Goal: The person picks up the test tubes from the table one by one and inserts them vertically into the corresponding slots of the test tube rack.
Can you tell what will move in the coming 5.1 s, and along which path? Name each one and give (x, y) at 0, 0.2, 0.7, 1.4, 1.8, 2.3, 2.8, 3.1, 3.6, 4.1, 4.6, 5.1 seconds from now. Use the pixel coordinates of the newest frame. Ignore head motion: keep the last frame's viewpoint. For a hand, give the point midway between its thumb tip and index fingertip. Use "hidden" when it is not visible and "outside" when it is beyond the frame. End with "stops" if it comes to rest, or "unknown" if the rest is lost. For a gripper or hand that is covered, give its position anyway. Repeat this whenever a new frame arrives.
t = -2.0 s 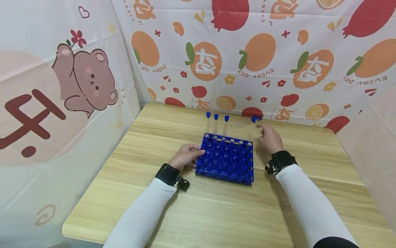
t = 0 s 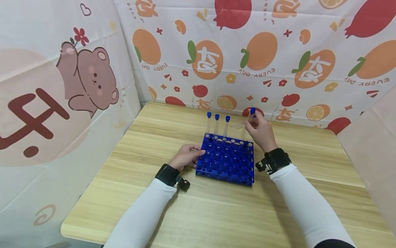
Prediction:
clear test tube with blue cap: (249, 121) (247, 122) (247, 122) (244, 125) (242, 125) (239, 125) (237, 128) (236, 129) stops
right hand: (237, 118) (236, 116) (235, 115) (232, 120) (230, 122) (228, 118) (227, 120) (226, 123) (224, 124) (223, 125) (223, 128) (226, 122)

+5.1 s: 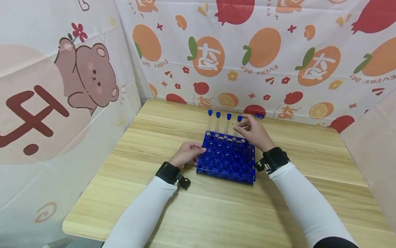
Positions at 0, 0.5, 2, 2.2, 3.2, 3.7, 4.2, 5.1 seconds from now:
clear test tube with blue cap: hidden (248, 122) (252, 123) (253, 122) (266, 130) (263, 127) (264, 121) (265, 116)
right hand: (227, 122) (239, 113) (232, 127) (234, 129) (253, 137) (254, 130) (255, 125) (254, 115)

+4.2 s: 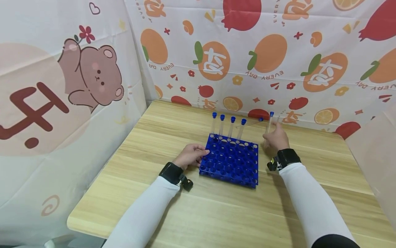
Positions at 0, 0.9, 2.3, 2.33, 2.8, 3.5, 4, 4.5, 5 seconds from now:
clear test tube with blue cap: (269, 125) (269, 120) (255, 124) (254, 124) (252, 128) (249, 133) stops
right hand: (259, 129) (259, 120) (243, 121) (243, 121) (241, 122) (238, 129) (238, 132) stops

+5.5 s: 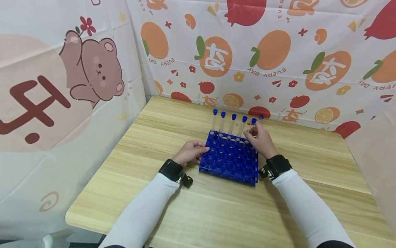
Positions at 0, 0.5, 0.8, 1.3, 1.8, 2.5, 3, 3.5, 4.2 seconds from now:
clear test tube with blue cap: (249, 122) (249, 122) (249, 122) (249, 122) (249, 122) (249, 122) (250, 123) (256, 128) (266, 129)
right hand: (236, 129) (238, 129) (242, 124) (251, 113) (245, 116) (235, 128) (235, 129) (236, 132) (252, 136)

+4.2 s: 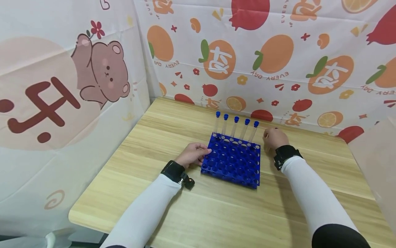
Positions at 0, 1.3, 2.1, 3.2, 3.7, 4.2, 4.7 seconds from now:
right hand: (255, 138) (256, 127) (258, 124) (252, 132) (250, 136) (248, 139) (248, 139)

